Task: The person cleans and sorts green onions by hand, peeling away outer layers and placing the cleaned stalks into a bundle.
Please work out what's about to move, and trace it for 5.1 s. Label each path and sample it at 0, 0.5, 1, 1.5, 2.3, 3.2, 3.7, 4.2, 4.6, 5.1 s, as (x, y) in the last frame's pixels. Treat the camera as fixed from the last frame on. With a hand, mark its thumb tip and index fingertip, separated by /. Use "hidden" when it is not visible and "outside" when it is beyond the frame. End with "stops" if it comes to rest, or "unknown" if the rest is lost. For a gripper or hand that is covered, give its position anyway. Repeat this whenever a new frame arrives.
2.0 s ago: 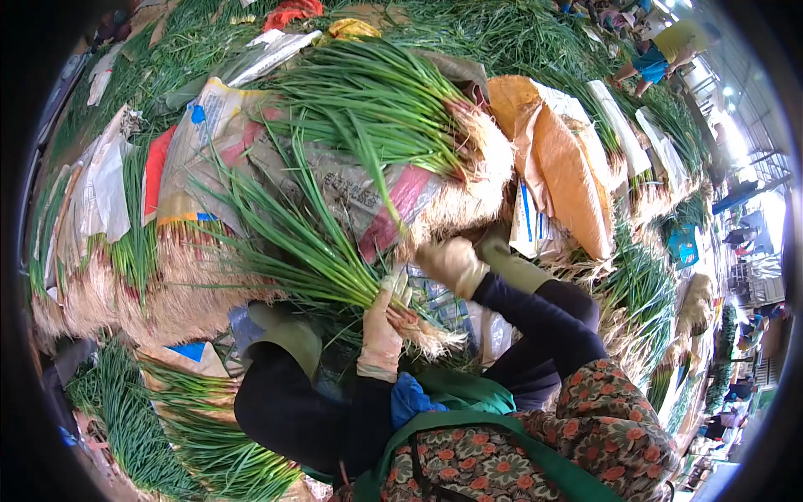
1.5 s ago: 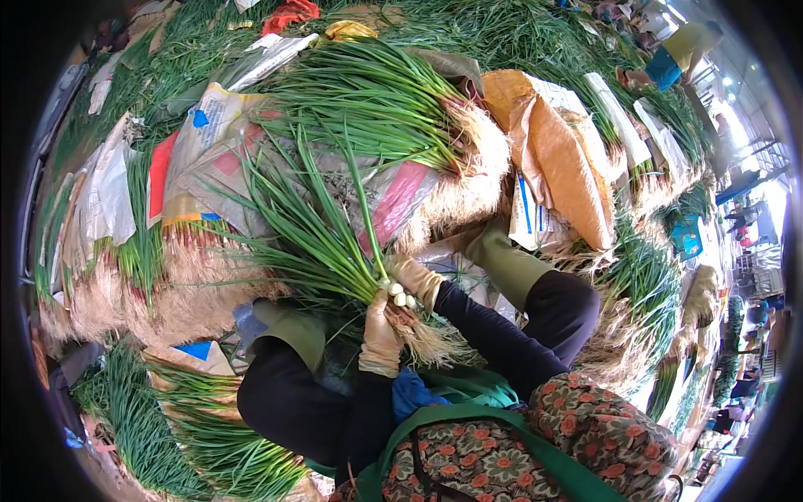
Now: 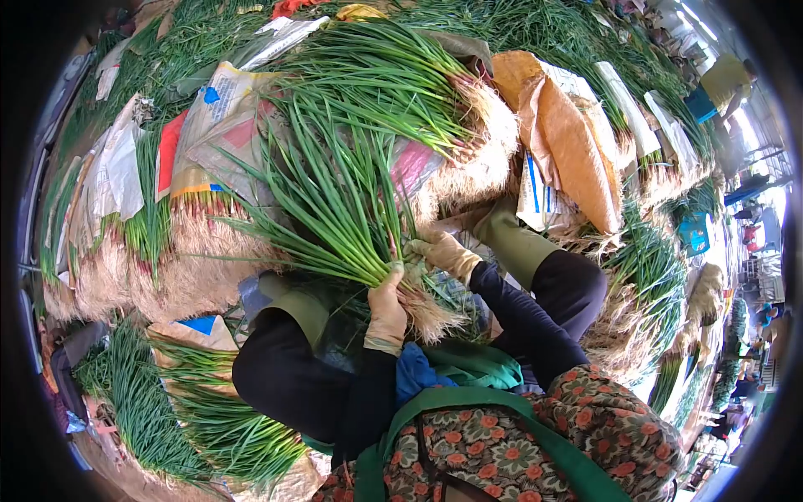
bundle of green onions: (356, 251) (360, 255) (330, 280) (329, 244) (351, 242) (347, 238) (350, 241) (344, 234) (347, 236) (352, 232)
single green onion: hidden hidden (400, 214) (390, 200) hidden hidden hidden hidden hidden hidden
single green onion: hidden hidden hidden hidden hidden hidden hidden (412, 141) (431, 156) hidden
left hand: (400, 267)/(405, 268) (385, 282)/(402, 287) (345, 317)/(362, 291) (367, 263)/(378, 255) (393, 267)/(395, 273) (389, 260)/(405, 257) (387, 260)/(401, 266) (382, 257)/(397, 250) stops
right hand: (410, 242)/(409, 243) (430, 275)/(435, 270) (437, 237)/(441, 240) (387, 252)/(390, 252) (392, 252)/(396, 252) (412, 268)/(406, 266) (411, 227)/(405, 228) (459, 161)/(463, 159) (440, 230)/(432, 225) (422, 271)/(410, 264)

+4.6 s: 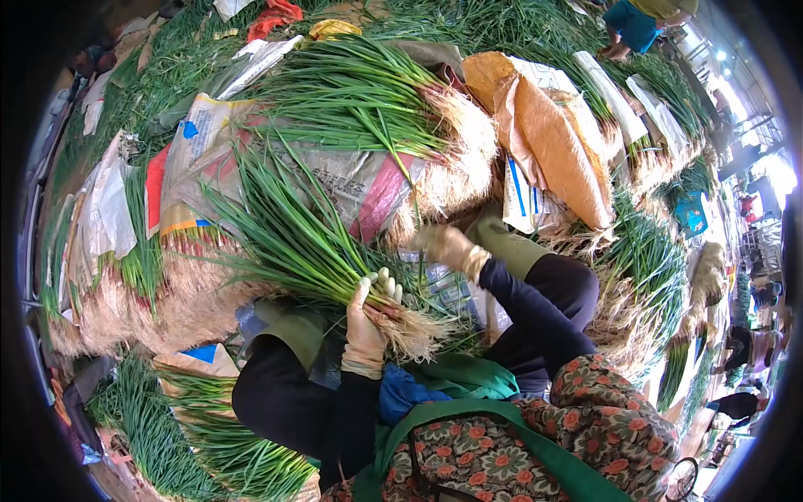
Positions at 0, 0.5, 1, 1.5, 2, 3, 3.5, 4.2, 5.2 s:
small clump of green onions: hidden hidden hidden (364, 215) (373, 229) (353, 245) hidden hidden hidden
left hand: (362, 280)/(377, 273) (366, 279)/(382, 273) (359, 278)/(369, 273) (358, 286)/(370, 275) (368, 283)/(381, 274) (373, 282)/(385, 284) (360, 284)/(373, 276) (379, 287)/(395, 280) (380, 286)/(396, 280)
right hand: (420, 247)/(412, 243) (406, 290)/(394, 284) (433, 164)/(436, 145) (376, 259)/(375, 264) (395, 257)/(390, 260) (375, 269)/(374, 264) (415, 238)/(409, 244) (421, 280)/(423, 278) (519, 191)/(515, 183)

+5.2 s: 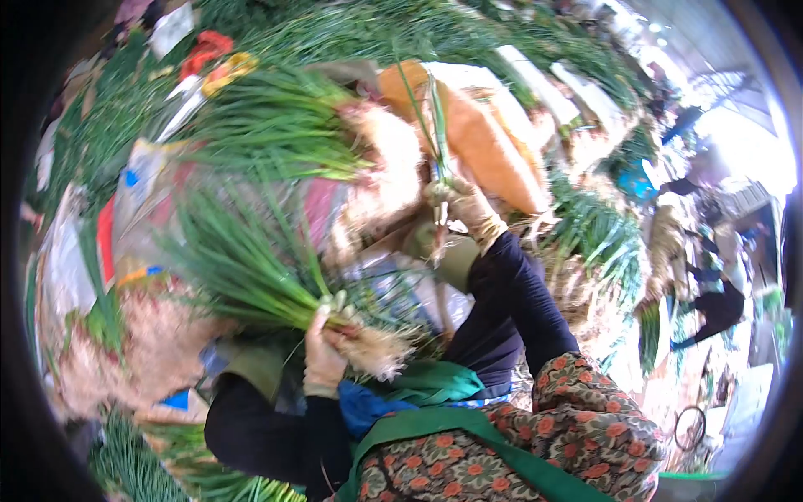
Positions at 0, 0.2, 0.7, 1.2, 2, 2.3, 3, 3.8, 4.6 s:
single green onion: hidden hidden hidden hidden (321, 178) (321, 178) (318, 184) (302, 232) (605, 229)
left hand: (320, 306)/(335, 299) (312, 308)/(328, 292) (309, 304)/(316, 297) (310, 300)/(319, 289) (308, 301)/(322, 290) (306, 305)/(319, 300) (304, 302)/(318, 289) (326, 303)/(339, 297) (316, 304)/(331, 300)
right hand: (441, 192)/(437, 185) (576, 209)/(577, 206) (390, 182)/(388, 164) (381, 275)/(379, 265) (357, 302)/(348, 298) (312, 278)/(311, 291) (342, 204)/(349, 199) (317, 268)/(322, 275) (589, 253)/(597, 246)

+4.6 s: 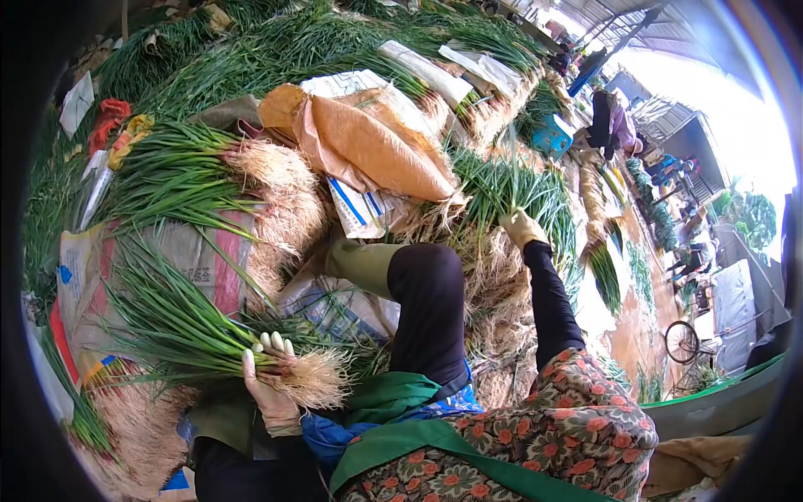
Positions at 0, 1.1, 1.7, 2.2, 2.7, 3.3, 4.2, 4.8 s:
bundle of green onions: (216, 341) (204, 345) (209, 350) (205, 339) (203, 362) (201, 333) (206, 385) (230, 354)
single green onion: (228, 227) (229, 235) (229, 271) hidden hidden hidden hidden hidden
single green onion: hidden hidden hidden (221, 209) (237, 237) (238, 248) stops
left hand: (246, 353)/(258, 345) (242, 356)/(256, 344) (245, 357)/(257, 346) (244, 350)/(259, 334) (240, 363)/(256, 348) (230, 354)/(243, 341) (243, 398)/(253, 388) (258, 366)/(273, 357)
right hand: (505, 222)/(513, 212) (260, 262)/(264, 255) (252, 315)/(255, 313) (237, 221)/(244, 208) (261, 287)/(262, 282) (217, 303)/(221, 307) (261, 308)/(264, 312) (266, 293)/(263, 296)

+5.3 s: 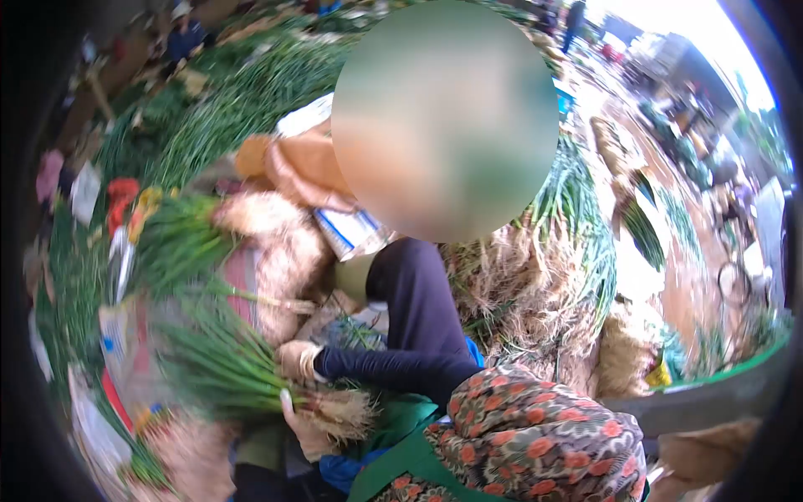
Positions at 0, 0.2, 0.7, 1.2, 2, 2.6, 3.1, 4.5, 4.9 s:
bundle of green onions: (248, 383) (254, 380) (184, 387) (233, 376) (204, 395) (198, 418) (227, 402) (224, 405) (211, 411)
small clump of green onions: hidden hidden hidden hidden (194, 309) (197, 323) (201, 342) stops
left hand: (285, 393)/(301, 384) (279, 395)/(292, 371) (215, 403)/(219, 390) (265, 376)/(278, 368) (233, 407)/(226, 388) (227, 429)/(229, 411) (254, 405)/(260, 389) (249, 404)/(259, 391) (240, 422)/(242, 405)
right hand: (282, 372)/(281, 364) (312, 257)/(306, 246) (328, 240)/(317, 231) (303, 367)/(303, 361) (241, 323)/(232, 307) (249, 344)/(256, 333) (284, 385)/(274, 377) (244, 379)/(246, 367) (276, 372)/(282, 364)

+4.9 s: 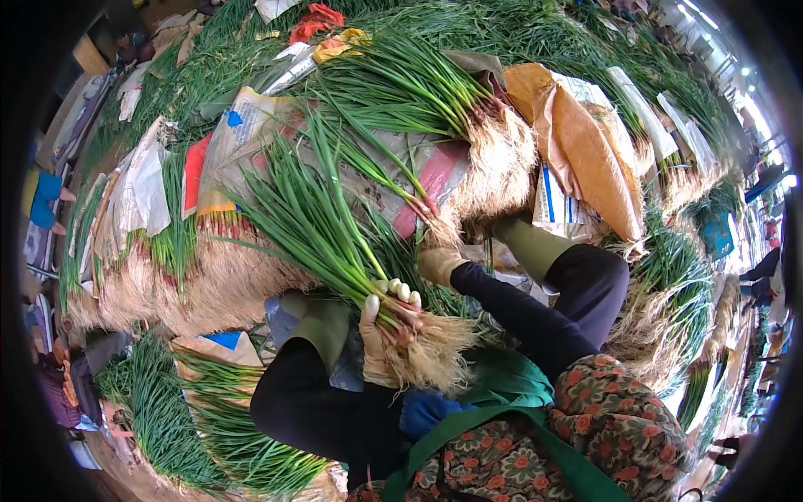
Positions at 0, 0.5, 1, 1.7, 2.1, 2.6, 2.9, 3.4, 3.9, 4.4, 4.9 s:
bundle of green onions: (343, 264) (350, 262) (360, 263) (355, 263) (356, 264) (366, 261) (364, 260) (361, 259) (348, 258) (347, 252) (354, 255)
left hand: (370, 298)/(388, 282) (382, 282)/(400, 270) (389, 288)/(407, 284) (365, 298)/(399, 296) (373, 301)/(401, 298) (387, 300)/(411, 292) (389, 292)/(409, 275) (393, 288)/(415, 274) (362, 297)/(387, 276) (373, 294)/(395, 273) (383, 289)/(403, 273)
right hand: (413, 269)/(421, 266) (416, 253)/(422, 246) (400, 264)/(402, 270) (397, 268)/(393, 284) (389, 277)/(387, 282) (434, 302)/(437, 297) (430, 227)/(438, 222) (433, 284)/(431, 281) (446, 301)/(451, 294) (419, 255)/(418, 253) (670, 265)/(675, 259)

